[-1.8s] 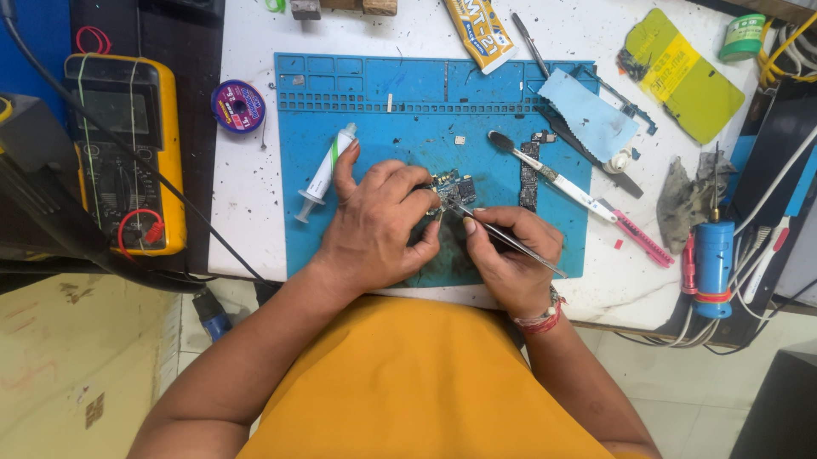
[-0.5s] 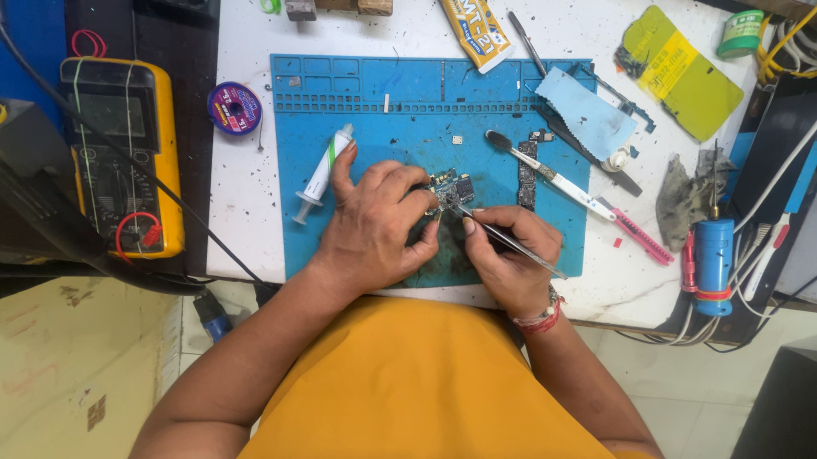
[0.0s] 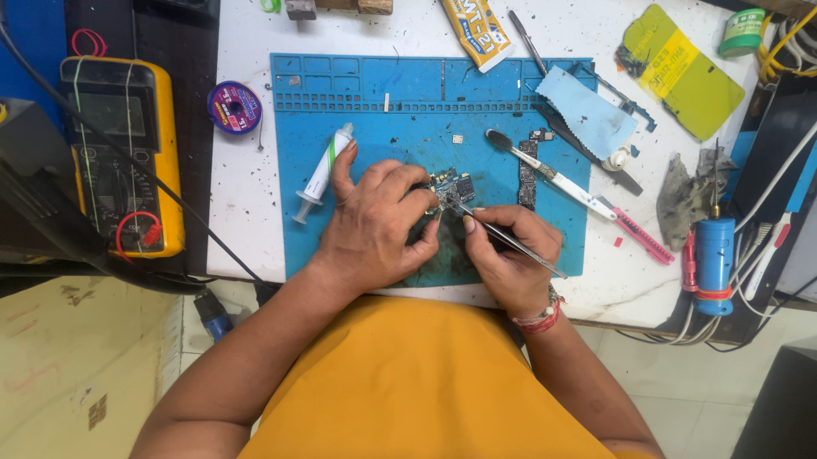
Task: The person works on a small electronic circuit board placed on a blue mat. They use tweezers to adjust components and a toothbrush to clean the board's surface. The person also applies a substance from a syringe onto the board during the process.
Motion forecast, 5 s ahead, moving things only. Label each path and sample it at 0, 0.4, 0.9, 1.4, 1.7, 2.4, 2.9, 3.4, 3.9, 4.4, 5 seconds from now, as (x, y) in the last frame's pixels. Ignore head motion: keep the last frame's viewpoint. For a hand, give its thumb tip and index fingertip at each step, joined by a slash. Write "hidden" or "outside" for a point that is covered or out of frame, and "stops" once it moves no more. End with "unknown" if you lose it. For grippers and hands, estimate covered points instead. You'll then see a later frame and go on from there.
metal tweezers: (508, 240) (508, 239) (508, 239) (507, 238) (507, 238) (527, 226) (526, 221) (516, 222) (515, 227) stops
left hand: (435, 229)/(431, 203) (436, 230)/(431, 204) (435, 229)/(431, 203) (435, 228)/(430, 204) (435, 229)/(431, 203) (443, 231)/(438, 166) (447, 233)/(438, 174) (441, 231)/(433, 189) stops
right hand: (470, 220)/(481, 214) (470, 219)/(480, 215) (472, 218)/(481, 214) (471, 218)/(480, 213) (472, 219)/(481, 215) (498, 209)/(506, 200) (499, 203)/(508, 190) (482, 201)/(493, 189) (471, 202)/(481, 194) stops

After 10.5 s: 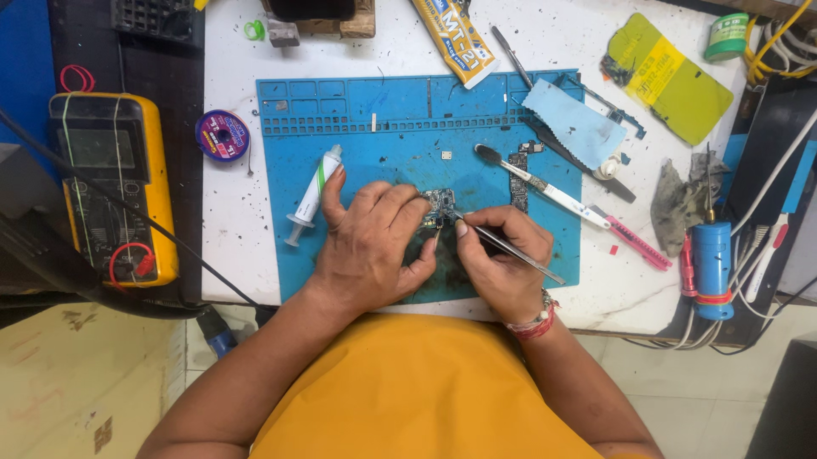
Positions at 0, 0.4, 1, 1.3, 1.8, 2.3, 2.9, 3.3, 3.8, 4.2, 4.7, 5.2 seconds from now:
left hand: (434, 246)/(424, 206) (434, 246)/(423, 209) (433, 246)/(422, 209) (433, 245)/(422, 210) (430, 235)/(431, 227) (440, 246)/(425, 202) stops
right hand: (465, 223)/(473, 219) (465, 221)/(473, 217) (464, 222)/(474, 219) (468, 222)/(477, 221) (458, 240)/(471, 231) (471, 221)/(480, 203) (465, 225)/(468, 218) (464, 226)/(468, 219) (466, 225)/(470, 218) stops

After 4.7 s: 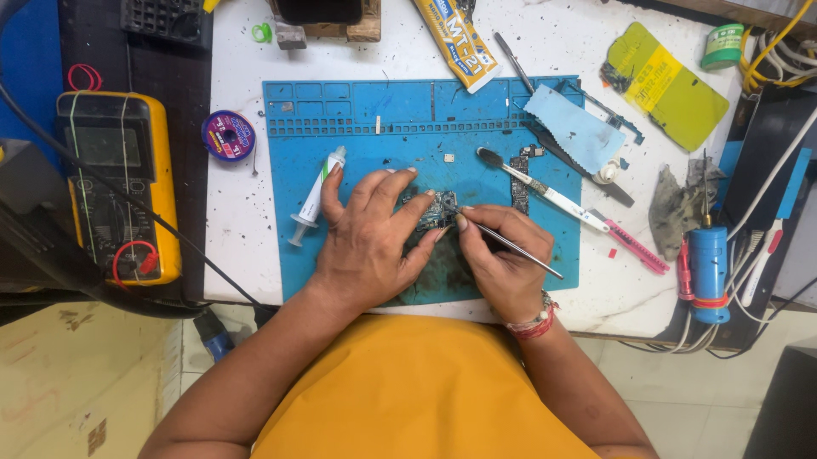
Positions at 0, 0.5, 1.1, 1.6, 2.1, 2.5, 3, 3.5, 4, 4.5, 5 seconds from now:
left hand: (436, 238)/(425, 199) (437, 237)/(426, 198) (436, 238)/(426, 199) (435, 239)/(426, 199) (425, 230)/(424, 221) (439, 243)/(426, 212) stops
right hand: (465, 222)/(468, 211) (465, 220)/(468, 210) (464, 221)/(467, 210) (464, 219)/(470, 207) (459, 235)/(464, 228) (465, 219)/(473, 212) stops

